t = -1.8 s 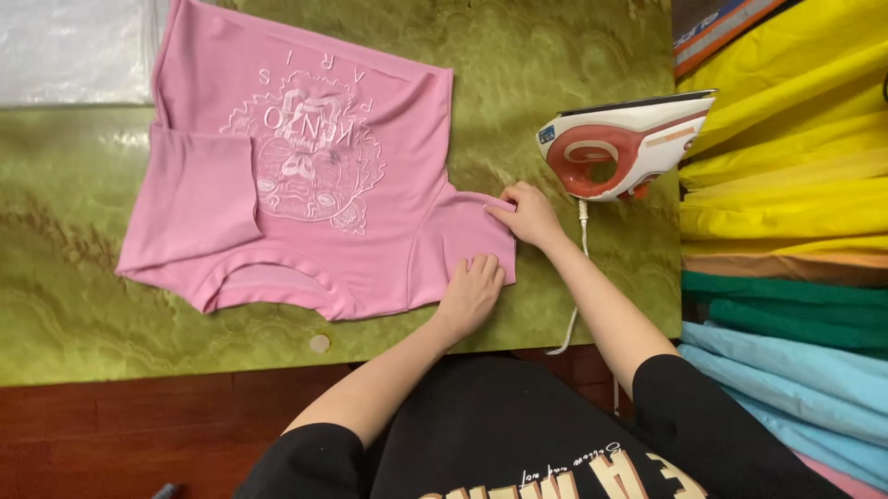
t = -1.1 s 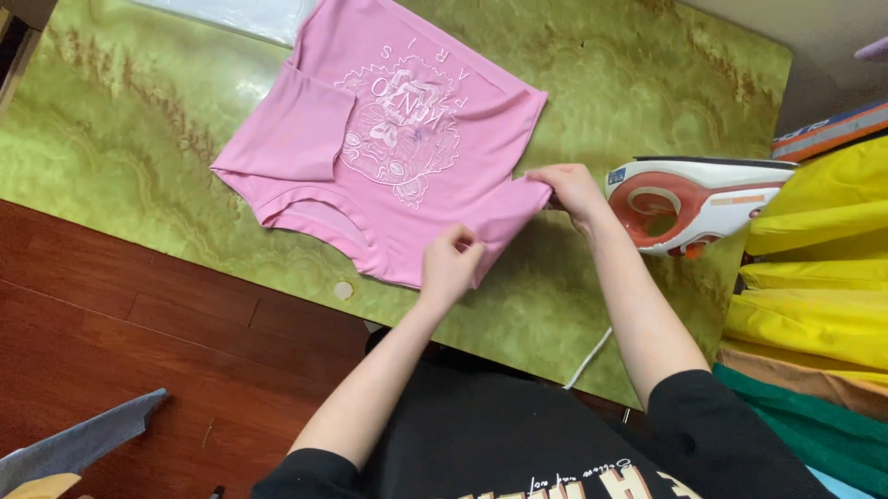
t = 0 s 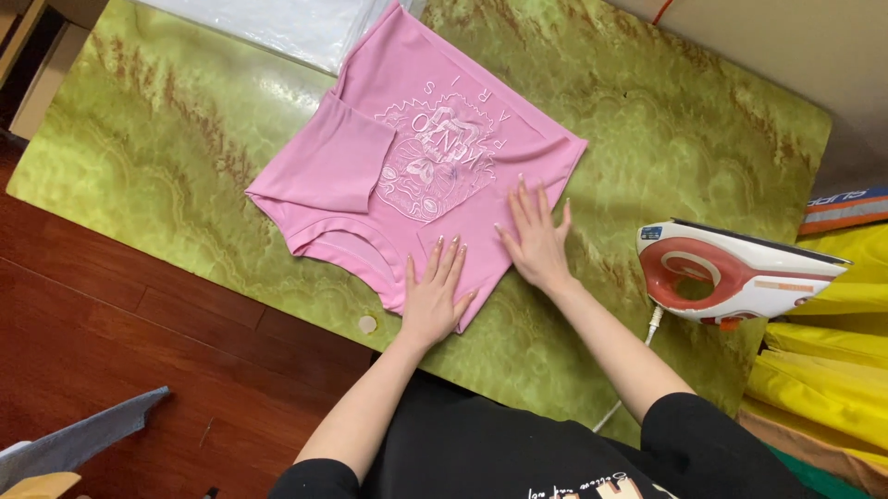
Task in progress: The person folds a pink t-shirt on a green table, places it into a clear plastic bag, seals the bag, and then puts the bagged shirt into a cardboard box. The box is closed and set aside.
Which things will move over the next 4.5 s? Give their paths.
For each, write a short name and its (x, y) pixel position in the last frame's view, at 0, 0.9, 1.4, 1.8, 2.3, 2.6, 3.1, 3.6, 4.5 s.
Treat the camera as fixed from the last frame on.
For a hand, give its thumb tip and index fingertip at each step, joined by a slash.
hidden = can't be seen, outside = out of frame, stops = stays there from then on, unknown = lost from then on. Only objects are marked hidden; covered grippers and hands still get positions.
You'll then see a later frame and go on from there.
pink t-shirt: (420, 173) (409, 182) (405, 175) (409, 168) (404, 220) (427, 228) (423, 221) (420, 223) (477, 185)
left hand: (476, 293)/(466, 249) (267, 252)/(308, 206) (270, 219)/(301, 196) (280, 203)/(305, 188) (288, 232)/(289, 239) (353, 143)/(369, 125) (395, 223)/(406, 181) (356, 193)/(358, 152) (369, 229)/(384, 195)
right hand: (497, 227)/(507, 191) (454, 303)/(471, 253) (431, 326)/(430, 282) (443, 298)/(436, 285) (510, 337)/(503, 327) (551, 229)/(568, 204) (445, 233)/(475, 206) (466, 258)/(499, 229) (465, 209)/(507, 175)

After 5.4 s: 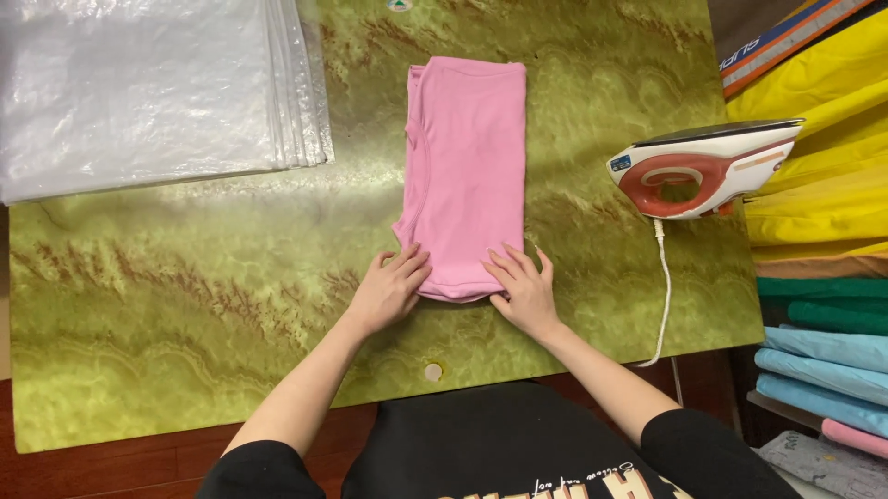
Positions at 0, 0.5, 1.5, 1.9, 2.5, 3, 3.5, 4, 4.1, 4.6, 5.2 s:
pink t-shirt: (466, 180) (476, 246) (468, 236) (467, 231) (375, 263) (181, 301) (157, 302) stops
clear plastic zip bag: hidden hidden hidden hidden hidden hidden (110, 90) (102, 87) (101, 87) (120, 91) (188, 139)
left hand: (413, 293)/(429, 271) (435, 269)/(439, 271) (455, 243)/(441, 201) (460, 238)/(444, 196) (349, 271)/(330, 234) (120, 300)/(104, 270) (158, 276)/(114, 247) (158, 274)/(115, 246) (157, 275)/(114, 245) (159, 275)/(116, 246) (252, 208)/(278, 219)
right hand: (495, 294)/(484, 264) (547, 272)/(534, 264) (483, 207)/(508, 170) (471, 215)/(491, 176) (382, 248)/(401, 197) (231, 232)/(227, 187) (257, 173)/(252, 154) (255, 164)/(248, 154) (253, 164)/(247, 155) (264, 142)/(268, 145) (366, 219)/(374, 224)

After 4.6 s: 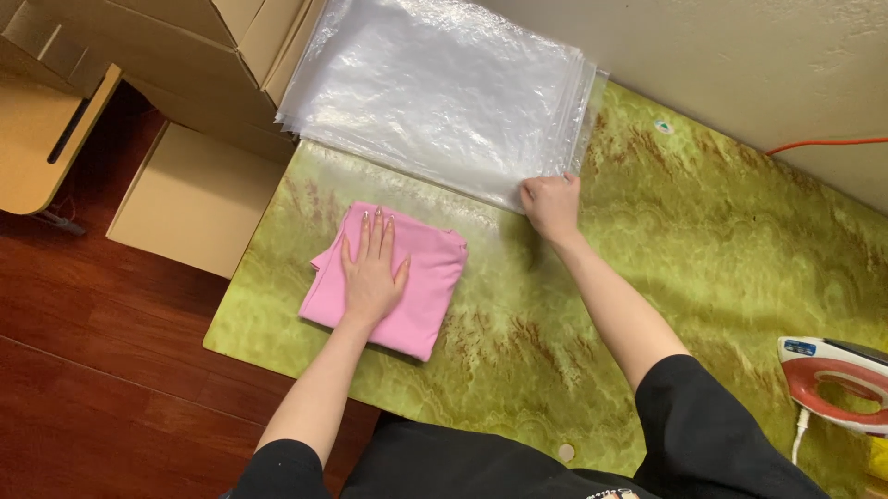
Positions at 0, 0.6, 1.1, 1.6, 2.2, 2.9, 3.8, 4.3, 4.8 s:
clear plastic zip bag: (444, 100) (503, 171) (508, 193) (558, 210) (675, 268) (663, 262) (674, 257) (714, 265) (695, 260)
clear plastic zip bag: hidden (471, 157) (478, 176) (507, 175) (507, 165) (437, 98) (491, 126) stops
left hand: (408, 260)/(392, 221) (509, 243)/(506, 255) (497, 258)/(490, 264) (517, 256)/(516, 266) (491, 215)/(492, 214) (410, 141)/(409, 152) (593, 291)/(580, 297) (599, 315)/(592, 325) (611, 308)/(603, 272)
right hand: (524, 188)/(524, 191) (603, 301)/(612, 310) (595, 292)/(593, 305) (645, 290)/(638, 302) (740, 362)/(727, 369) (731, 369)/(714, 374) (647, 364)/(641, 367) (661, 345)/(642, 351) (702, 383)/(684, 388)

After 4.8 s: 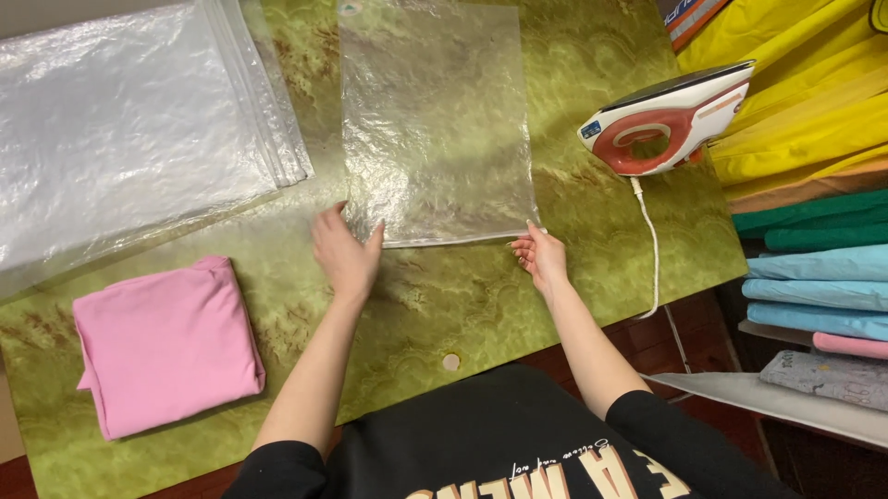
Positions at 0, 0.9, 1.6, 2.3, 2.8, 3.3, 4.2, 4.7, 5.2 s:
pink t-shirt: (169, 347) (169, 347) (169, 347) (169, 347) (169, 347) (169, 347) (169, 347) (175, 347) (293, 313)
clear plastic zip bag: (437, 125) (433, 128) (433, 131) (431, 127) (417, 121) (419, 116) (391, 122) (385, 129) (385, 134)
left hand: (381, 226)/(345, 201) (460, 246)/(457, 234) (462, 245)/(456, 235) (428, 206)/(432, 208) (416, 188)/(413, 169) (415, 233)/(403, 203) (276, 285)/(240, 254) (227, 312)/(194, 287) (305, 275)/(253, 244)
right hand: (530, 221)/(522, 236) (522, 222)/(515, 238) (518, 226)/(512, 242) (478, 230)/(501, 191) (440, 200)/(456, 198) (447, 161)/(464, 182) (418, 179)/(431, 191) (409, 202)/(419, 208) (397, 212)/(413, 216)

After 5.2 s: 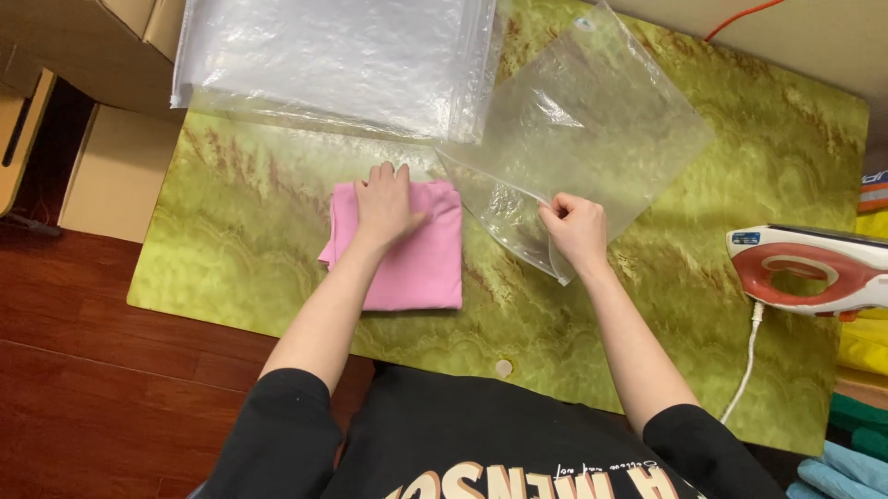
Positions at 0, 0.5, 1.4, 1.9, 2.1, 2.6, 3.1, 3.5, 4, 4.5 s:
pink t-shirt: (395, 247) (409, 270) (473, 236) (472, 225) (470, 221) (469, 209) (488, 206) (485, 219) (506, 205) (520, 191)
clear plastic zip bag: (576, 141) (575, 145) (588, 133) (594, 129) (599, 129) (596, 134) (603, 149) (605, 152) (603, 155) (606, 148)
left hand: (428, 221)/(405, 173) (433, 237)/(422, 217) (484, 178)/(466, 180) (513, 284)/(511, 234) (508, 277)/(516, 225) (505, 244)/(512, 207) (526, 253)/(528, 232) (445, 236)/(413, 232) (482, 201)/(471, 198) (492, 175)/(484, 180)
right hand: (543, 212)/(554, 223) (528, 228)/(543, 237) (522, 231)/(538, 240) (539, 239)/(554, 240) (548, 238)/(559, 241) (555, 233)/(568, 240) (539, 235)/(556, 247) (514, 226)/(531, 231) (508, 219)/(520, 229) (525, 225)/(541, 233)

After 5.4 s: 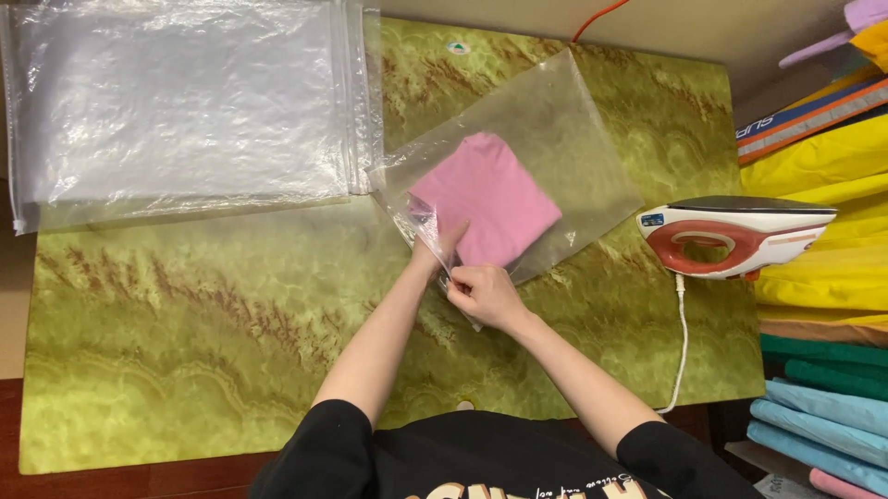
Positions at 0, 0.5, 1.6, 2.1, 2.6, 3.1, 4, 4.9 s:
pink t-shirt: (483, 201) (490, 200) (512, 221) (500, 194) (488, 111) (490, 102) stops
clear plastic zip bag: (511, 180) (513, 184) (490, 184) (489, 180) (493, 179) (492, 175) (480, 202) (480, 202)
left hand: (473, 224)/(446, 218) (387, 215)/(354, 190) (494, 307)/(490, 290) (493, 298)/(495, 293) (489, 294)/(487, 295) (470, 298)/(469, 291) (459, 142)/(451, 107) (475, 175)/(465, 137)
right hand: (446, 288)/(466, 296) (455, 292)/(473, 298) (531, 284)/(523, 305) (500, 243)/(500, 253) (480, 164)/(480, 180) (497, 217)/(497, 224) (471, 122)/(479, 89) (493, 168)/(514, 137)

